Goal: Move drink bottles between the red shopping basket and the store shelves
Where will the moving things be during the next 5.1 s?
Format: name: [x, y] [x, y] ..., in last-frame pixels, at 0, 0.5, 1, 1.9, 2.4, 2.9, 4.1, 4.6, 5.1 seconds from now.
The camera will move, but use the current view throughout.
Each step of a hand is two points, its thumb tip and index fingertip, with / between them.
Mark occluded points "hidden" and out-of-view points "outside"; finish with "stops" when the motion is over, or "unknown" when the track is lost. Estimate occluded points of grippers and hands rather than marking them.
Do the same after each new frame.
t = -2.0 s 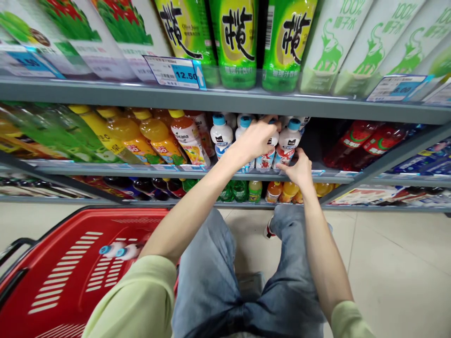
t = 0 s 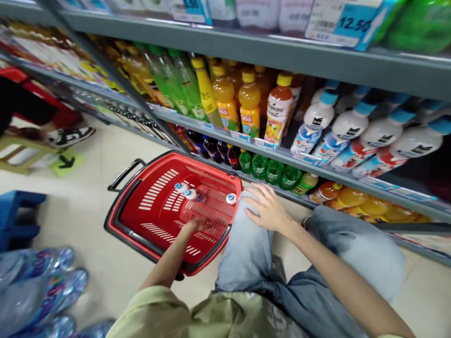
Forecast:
white bottle with blue cap and red label: [230, 201] [230, 201] [227, 197] [218, 182] [304, 195] outside [385, 171] [389, 185] [422, 180]
right hand: [245, 211]/[241, 200] [245, 211]/[240, 201] [246, 211]/[240, 200] [244, 211]/[240, 200] [249, 209]/[259, 176] [258, 221]/[265, 210] [311, 173]/[327, 145] [332, 177]/[329, 170] [430, 185]/[403, 166]

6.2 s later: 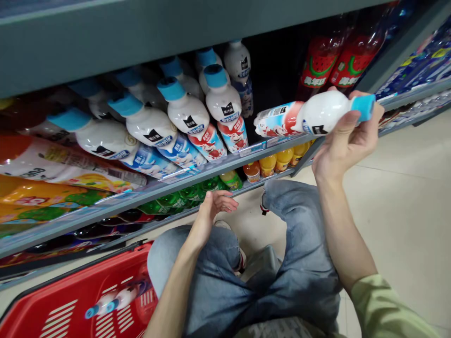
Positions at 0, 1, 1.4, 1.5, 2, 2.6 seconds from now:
white bottle with blue cap and red label: [310, 116] [265, 100] [272, 97] [271, 99] [260, 93] [249, 88]
left hand: [210, 189]/[232, 197] [212, 194]/[235, 202] [215, 193]/[235, 200] [216, 193]/[235, 199] [221, 194]/[239, 200] [224, 195]/[240, 201]
right hand: [347, 113]/[332, 94] [274, 63]/[271, 47] [257, 122]/[276, 87] [260, 131]/[276, 101] [256, 121]/[271, 92] [246, 115]/[260, 91]

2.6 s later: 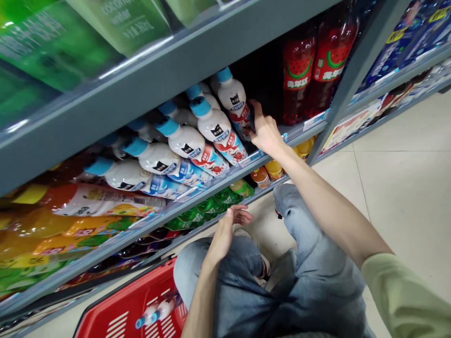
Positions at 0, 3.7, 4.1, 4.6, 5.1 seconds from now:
white bottle with blue cap and red label: [235, 105] [223, 115] stops
white bottle with blue cap and blue label: [166, 309] hidden [167, 315] [136, 331] [138, 278]
right hand: [240, 128]/[249, 103] [166, 306]/[172, 296] [166, 310]/[168, 299] outside/[109, 322] outside/[106, 293]

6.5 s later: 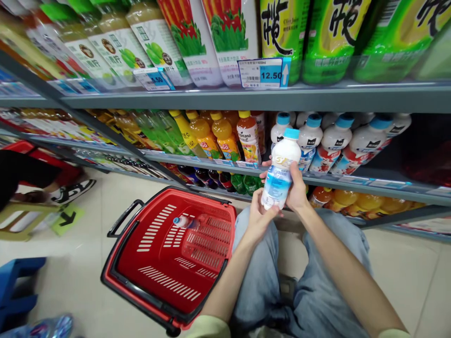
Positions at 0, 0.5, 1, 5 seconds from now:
white bottle with blue cap and blue label: [280, 171] [291, 191] [289, 187] [280, 202]
left hand: [278, 206]/[269, 192] [278, 217]/[269, 220] [285, 215]/[263, 204] unknown
right hand: [292, 162]/[270, 165] [317, 151]/[295, 153] [318, 150]/[302, 151] [276, 187]/[275, 183]

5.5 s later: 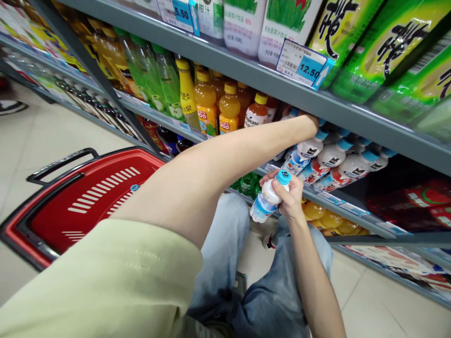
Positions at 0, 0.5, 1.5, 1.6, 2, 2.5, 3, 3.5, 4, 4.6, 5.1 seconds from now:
white bottle with blue cap and blue label: [270, 197] [272, 197] [281, 177] [280, 178] [285, 152] [285, 141] [284, 139] [285, 137] [280, 143] stops
white bottle with blue cap and blue label: hidden [280, 146] [289, 118] stops
right hand: [272, 182]/[270, 179] [276, 182]/[274, 179] [282, 165]/[282, 168] [282, 166]/[281, 167] [325, 166]/[307, 163] [322, 166]/[301, 167] [318, 166]/[297, 169] [300, 164]/[283, 168] [253, 184]/[255, 184] [210, 207]/[211, 201] [215, 213]/[210, 206]

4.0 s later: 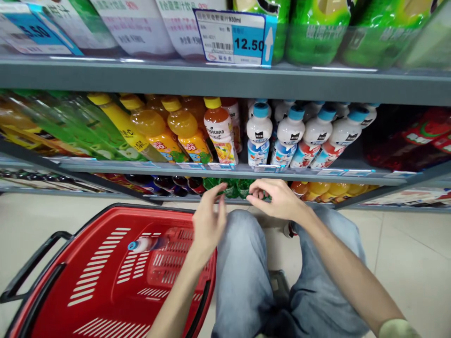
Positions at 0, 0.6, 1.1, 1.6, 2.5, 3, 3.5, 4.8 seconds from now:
white bottle with blue cap and red label: [148, 243] [148, 243] [148, 243] [154, 245] [127, 235] [200, 214] [251, 183] [275, 195]
left hand: [224, 198]/[226, 183] [171, 257]/[166, 248] [149, 260]/[147, 259] [149, 244]/[151, 241] [128, 233]/[114, 235] [208, 212]/[198, 208] unknown
right hand: [249, 199]/[251, 197] [215, 241]/[215, 232] [224, 243]/[216, 238] [213, 237]/[211, 231] [212, 239]/[211, 231] [208, 237]/[210, 193] [258, 209]/[261, 183] [315, 152]/[284, 159]

